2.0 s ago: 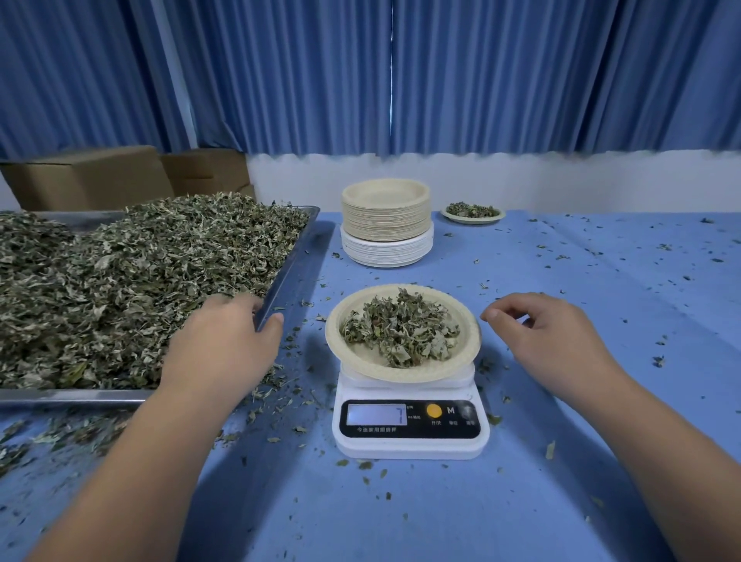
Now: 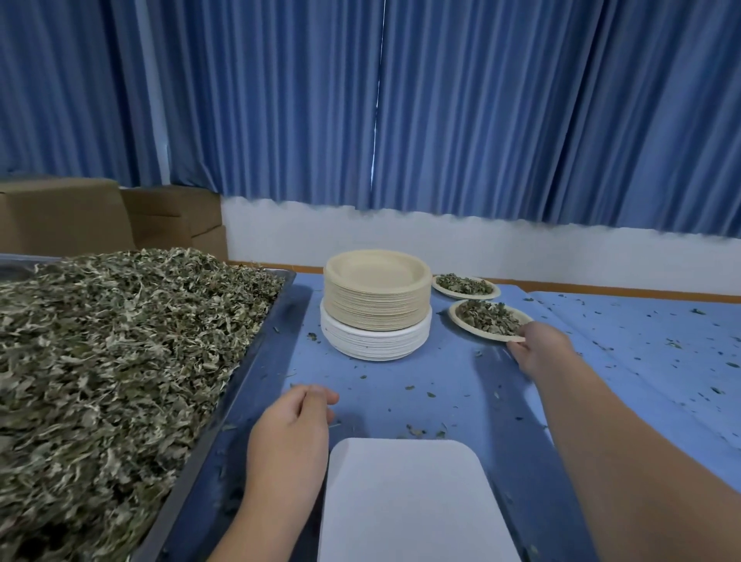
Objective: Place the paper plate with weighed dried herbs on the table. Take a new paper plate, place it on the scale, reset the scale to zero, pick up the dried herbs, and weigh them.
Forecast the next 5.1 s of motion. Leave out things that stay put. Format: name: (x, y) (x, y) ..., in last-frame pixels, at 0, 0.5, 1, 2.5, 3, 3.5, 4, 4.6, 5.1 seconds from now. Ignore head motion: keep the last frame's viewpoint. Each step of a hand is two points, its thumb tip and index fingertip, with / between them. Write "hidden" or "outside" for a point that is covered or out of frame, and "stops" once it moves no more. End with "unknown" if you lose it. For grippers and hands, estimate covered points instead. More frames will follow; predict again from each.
beige paper plate: (377, 271) (377, 271) (367, 270) (430, 512) (425, 532) stops
left hand: (314, 387)/(339, 400) (317, 393)/(342, 399) (319, 393)/(342, 401) (259, 376)/(289, 372) (220, 383)/(208, 385) (170, 446)/(127, 443) (176, 523)/(150, 494) outside outside
right hand: (518, 333)/(523, 331) (433, 255)/(424, 248) (390, 290)/(389, 307) outside (553, 537)/(545, 544) (563, 488)/(564, 508) (560, 480)/(561, 507) stops

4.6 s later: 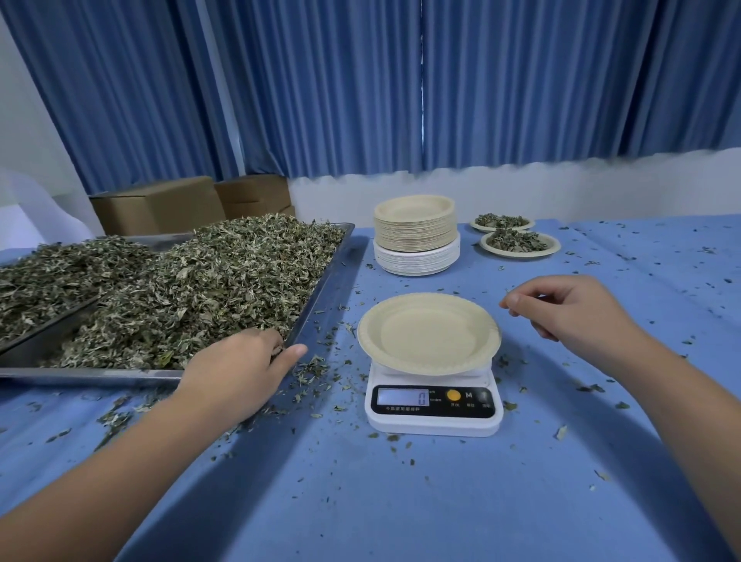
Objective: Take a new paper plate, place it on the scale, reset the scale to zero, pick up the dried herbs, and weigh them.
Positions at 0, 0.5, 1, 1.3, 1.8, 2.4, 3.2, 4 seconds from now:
handful of dried herbs: hidden (261, 339) (264, 300) (293, 245) (439, 291) (423, 337) stops
left hand: (303, 341)/(276, 352) (292, 341)/(275, 350) (290, 301)/(262, 310) (323, 242)/(296, 258) (459, 288)/(431, 272) (421, 295)/(412, 265) (300, 307)/(271, 311) (306, 339)/(280, 350)

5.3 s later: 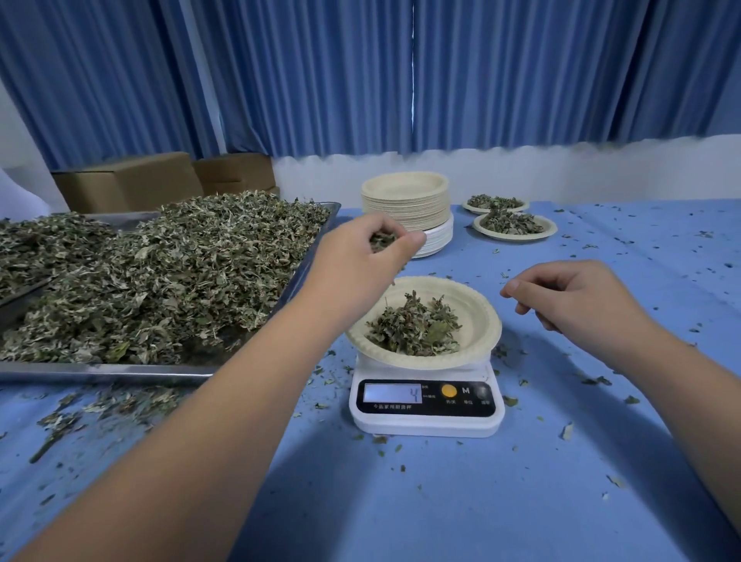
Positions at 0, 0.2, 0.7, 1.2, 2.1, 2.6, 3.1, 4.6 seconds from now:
small bunch of dried herbs: (382, 241) (411, 297) (388, 305) (388, 305) (388, 305) (400, 303) (377, 277) (258, 274)
left hand: (424, 231)/(413, 244) (435, 226)/(437, 247) (323, 259)/(325, 266) (286, 286)/(270, 293) (359, 274)/(359, 247) (408, 301)/(428, 294) (374, 266)/(393, 258) (269, 269)/(266, 258)

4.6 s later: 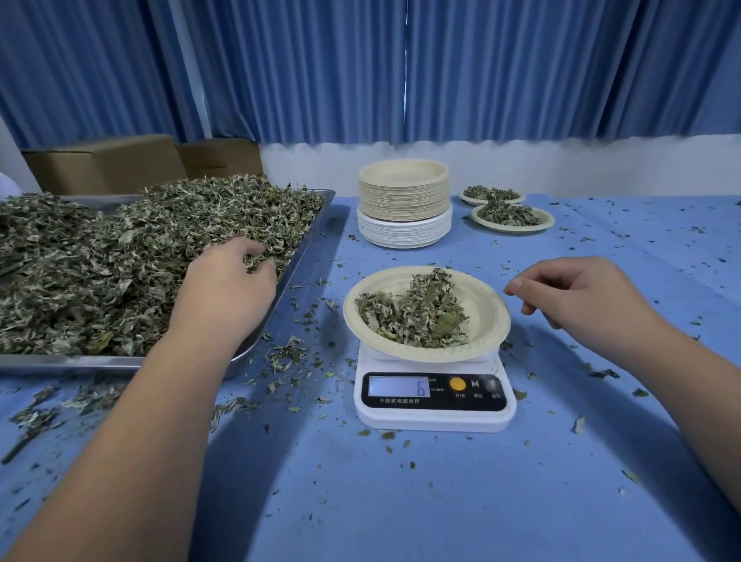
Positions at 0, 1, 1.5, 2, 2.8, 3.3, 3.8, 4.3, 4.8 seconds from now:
pinch of dried herbs: hidden hidden (235, 275) (312, 232) (368, 239) hidden hidden hidden hidden
left hand: (267, 256)/(263, 243) (240, 262)/(217, 251) (236, 276)/(221, 261) (314, 231)/(326, 226) (360, 231)/(376, 220) (255, 262)/(272, 262) (247, 273)/(267, 272) (245, 276)/(263, 274) (241, 275)/(260, 270)
right hand: (511, 280)/(506, 296) (513, 278)/(510, 296) (514, 278)/(513, 295) (515, 276)/(512, 292) (512, 277)/(509, 293) (459, 338)/(472, 357) (433, 408)/(411, 393) (440, 405)/(448, 410) (475, 307)/(477, 317)

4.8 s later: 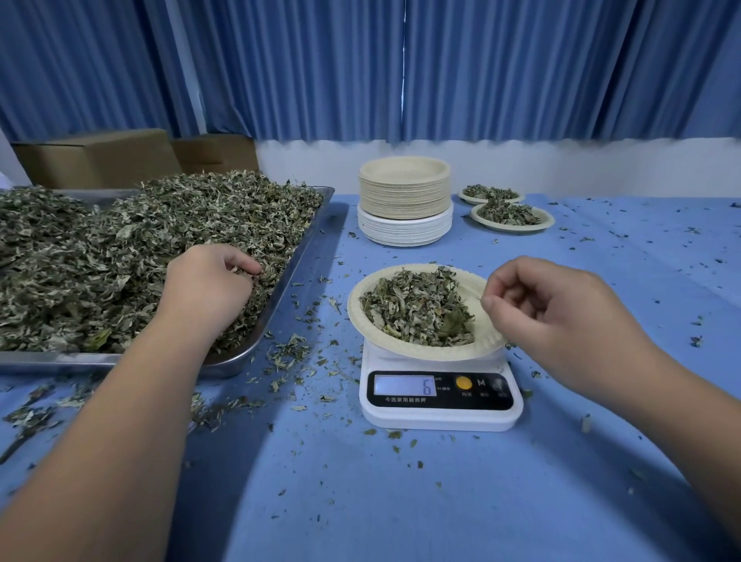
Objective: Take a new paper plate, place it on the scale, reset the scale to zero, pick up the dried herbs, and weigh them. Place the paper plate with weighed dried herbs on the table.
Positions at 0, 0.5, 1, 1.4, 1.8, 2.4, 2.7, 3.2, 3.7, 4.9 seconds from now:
beige paper plate: (430, 311) (430, 311) (430, 311) (430, 311) (430, 311) (430, 311) (430, 311) (454, 299) (537, 259) (540, 242)
handful of dried herbs: (420, 309) (420, 309) (420, 309) (420, 309) (420, 309) (420, 309) (420, 309) (445, 297) (529, 254) (528, 239)
left hand: (242, 271)/(262, 266) (340, 234)/(361, 226) (380, 241)/(410, 225) (275, 262)/(257, 280) (284, 278)/(261, 311) (274, 260)/(284, 273) (357, 272)/(357, 287) (383, 262)/(385, 264) (353, 264)/(354, 265) (350, 264)/(356, 271)
right hand: (482, 305)/(485, 315) (495, 286)/(486, 293) (502, 286)/(493, 294) (515, 284)/(504, 292) (514, 287)/(503, 296) (523, 285)/(512, 295) (510, 287)/(507, 306) (515, 300)/(502, 296) (588, 273)/(585, 277) (497, 209)/(491, 207)

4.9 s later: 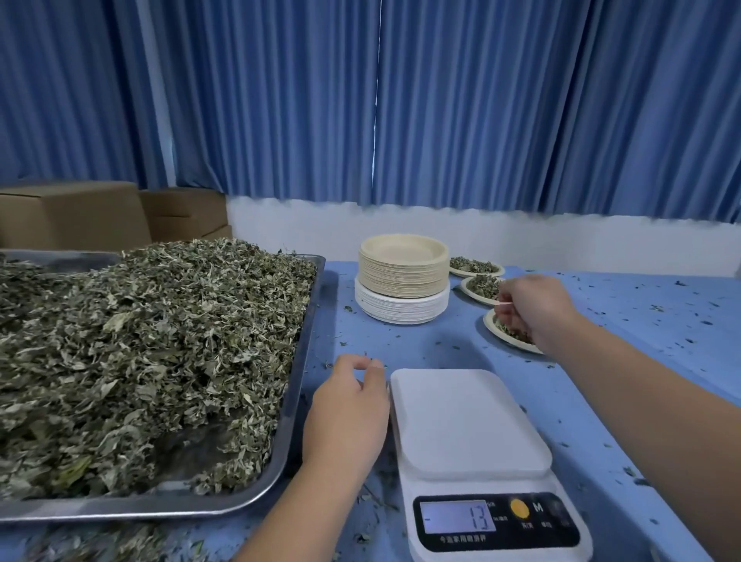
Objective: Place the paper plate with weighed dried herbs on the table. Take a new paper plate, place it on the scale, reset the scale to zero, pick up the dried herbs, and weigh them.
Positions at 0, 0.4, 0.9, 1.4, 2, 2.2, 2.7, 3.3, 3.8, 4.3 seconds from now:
beige paper plate: (404, 250) (404, 250) (397, 249) (398, 240) (404, 267) (447, 343) (460, 410) (467, 410) stops
left hand: (373, 358)/(379, 365) (369, 355)/(374, 366) (369, 351)/(373, 363) (369, 355)/(373, 367) (363, 353)/(368, 358) (361, 358)/(363, 353) (347, 356)/(348, 335) (332, 362)/(290, 356) (320, 398)/(289, 386) (320, 457)/(278, 469)
right hand: (505, 295)/(500, 293) (406, 250)/(397, 248) (415, 264)/(406, 263) (413, 245)/(409, 243) (434, 310)/(422, 305) (501, 391)/(484, 385) (533, 440)/(511, 442) (550, 366)/(537, 372) (553, 364)/(544, 373) (553, 368)/(544, 378)

